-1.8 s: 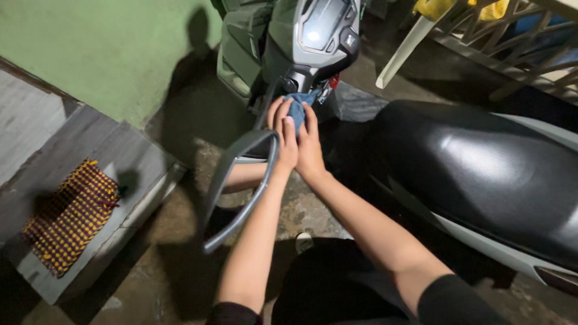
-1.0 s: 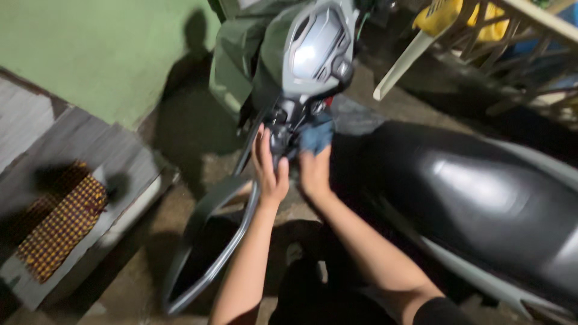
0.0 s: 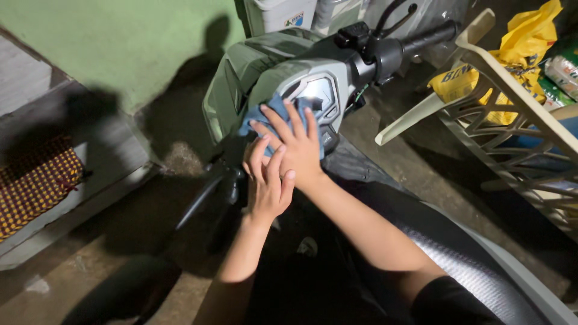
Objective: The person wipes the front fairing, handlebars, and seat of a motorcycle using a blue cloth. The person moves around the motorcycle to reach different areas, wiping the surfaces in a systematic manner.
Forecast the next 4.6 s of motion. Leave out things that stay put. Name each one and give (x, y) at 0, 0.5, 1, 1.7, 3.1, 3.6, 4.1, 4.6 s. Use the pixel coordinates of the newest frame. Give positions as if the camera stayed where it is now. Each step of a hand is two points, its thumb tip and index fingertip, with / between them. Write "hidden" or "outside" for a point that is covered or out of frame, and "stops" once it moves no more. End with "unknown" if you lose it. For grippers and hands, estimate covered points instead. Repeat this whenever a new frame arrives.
blue cloth: (275, 117) (295, 103) (303, 73) (318, 68) (311, 45) (250, 94) (313, 38) (338, 37)
left hand: (292, 170)/(282, 146) (298, 174)/(292, 150) (288, 178)/(284, 155) (285, 181)/(279, 156) (282, 188)/(287, 167) (267, 189)/(274, 168) (303, 90)/(291, 62) (308, 76)/(297, 48)
right hand: (264, 141)/(257, 112) (273, 135)/(281, 104) (288, 93)/(293, 74) (305, 85)/(312, 70) (264, 74)/(270, 73) (226, 126)/(230, 107) (303, 39)/(316, 45) (338, 59)/(352, 26)

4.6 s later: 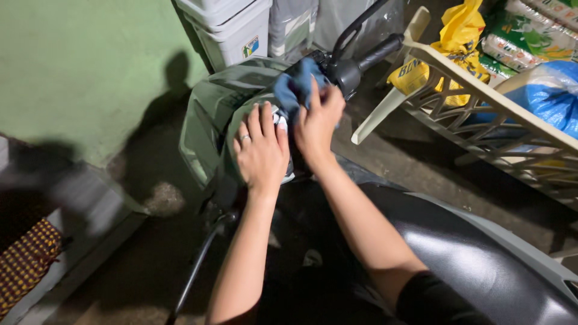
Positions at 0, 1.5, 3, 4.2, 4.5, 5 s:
blue cloth: (300, 85) (360, 98) (298, 99) (357, 40) (371, 40) (335, 80)
left hand: (281, 126)/(265, 104) (304, 109)/(290, 87) (281, 115)/(264, 103) (323, 102)/(314, 82) (319, 105)/(311, 87) (280, 135)/(269, 118)
right hand: (305, 103)/(311, 74) (342, 120)/(350, 115) (301, 125)/(302, 105) (354, 47)/(367, 35) (388, 38)/(384, 37) (323, 116)/(318, 90)

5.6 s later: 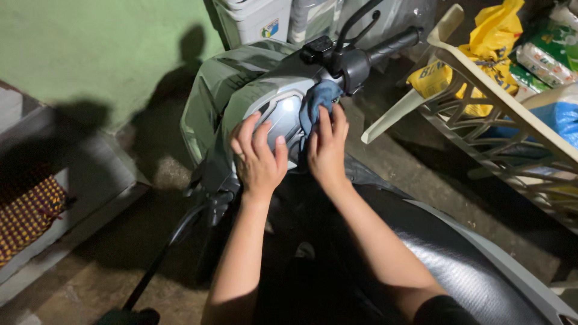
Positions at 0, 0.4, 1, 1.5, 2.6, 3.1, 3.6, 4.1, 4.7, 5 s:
blue cloth: (320, 104) (315, 91) (294, 96) (214, 156) (216, 133) (239, 89) (236, 79) (232, 70) (292, 67) (267, 75)
left hand: (279, 135)/(267, 120) (275, 141)/(262, 125) (256, 198)/(252, 184) (189, 230)/(195, 224) (165, 157)/(162, 144) (148, 155)/(143, 141) (178, 153)/(176, 122) (242, 90)/(239, 61) (274, 72)/(287, 55) (251, 102)/(272, 69)
right hand: (315, 127)/(318, 104) (318, 124)/(320, 99) (278, 105)/(286, 72) (218, 175)/(199, 150) (212, 158)/(213, 134) (235, 104)/(242, 85) (196, 107)/(206, 81) (285, 109)/(307, 91) (232, 104)/(276, 89) (175, 64)/(214, 32)

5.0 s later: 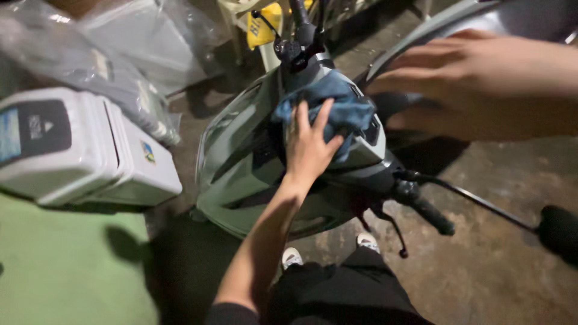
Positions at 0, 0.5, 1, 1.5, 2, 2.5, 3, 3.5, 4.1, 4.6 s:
blue cloth: (327, 110) (320, 99) (333, 102) (321, 101) (308, 149) (367, 180) (337, 154) (321, 156) (324, 140) (324, 88)
left hand: (342, 136)/(328, 101) (336, 154)/(313, 101) (271, 146)/(262, 110) (268, 142)/(255, 109) (277, 143)/(268, 119) (280, 152)/(269, 122) (289, 158)/(282, 133) (283, 153)/(273, 126) (293, 147)/(288, 125) (297, 149)/(295, 130)
right hand: (401, 131)/(373, 90) (290, 120)/(290, 85) (322, 104)/(330, 84) (309, 106)/(321, 87) (269, 162)/(267, 136) (360, 205)/(356, 188) (339, 168)/(328, 147) (296, 172)/(290, 153) (307, 160)/(314, 133) (300, 104)/(322, 77)

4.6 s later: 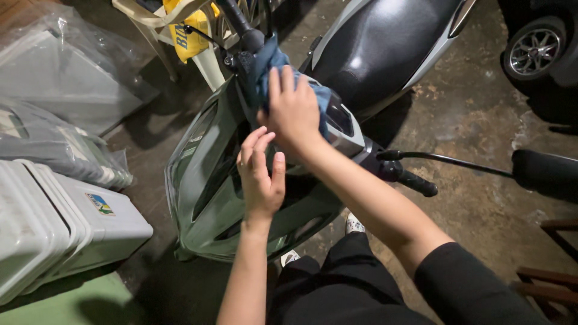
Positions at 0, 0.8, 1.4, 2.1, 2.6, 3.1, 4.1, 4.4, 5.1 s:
blue cloth: (284, 83) (280, 114) (284, 168) (347, 178) (312, 118) (292, 85) (286, 105) (286, 89) (322, 94)
left hand: (279, 154)/(271, 134) (254, 155)/(242, 137) (264, 160)/(244, 135) (325, 161)/(323, 134) (295, 145)/(274, 117) (253, 150)/(219, 142) (250, 143)/(221, 130) (269, 136)/(246, 118) (304, 128)/(288, 100)
right hand: (266, 106)/(280, 73) (271, 144)/(267, 133) (269, 192)/(258, 171) (320, 194)/(330, 176) (310, 129)/(311, 99) (269, 124)/(266, 83) (277, 136)/(281, 115) (289, 99)/(288, 80) (322, 87)/(330, 92)

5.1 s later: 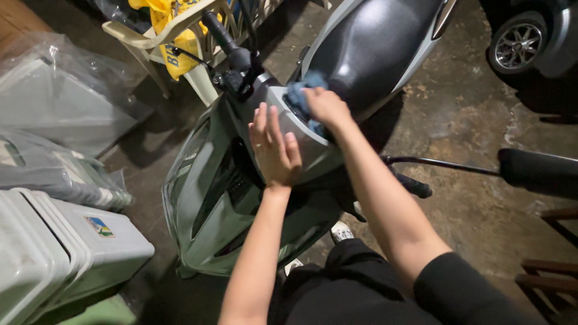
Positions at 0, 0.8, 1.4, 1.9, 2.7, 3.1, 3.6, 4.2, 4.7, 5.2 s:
blue cloth: (307, 97) (406, 183) (371, 168) (368, 140) (424, 130) (516, 164) (490, 161) (518, 137) outside (530, 141)
left hand: (291, 133)/(271, 107) (341, 162)/(329, 142) (403, 148)/(387, 145) (400, 134)/(398, 128) (421, 166)/(397, 155) outside/(535, 162) outside/(547, 159) outside/(542, 135) outside/(543, 152) outside/(538, 176)
right hand: (306, 91)/(315, 95) (405, 195)/(411, 179) (372, 137)/(368, 147) (380, 145)/(373, 143) (430, 131)/(424, 131) (525, 174)/(498, 173) (510, 177)/(489, 186) (530, 148)/(526, 164) outside (555, 140)/(508, 133)

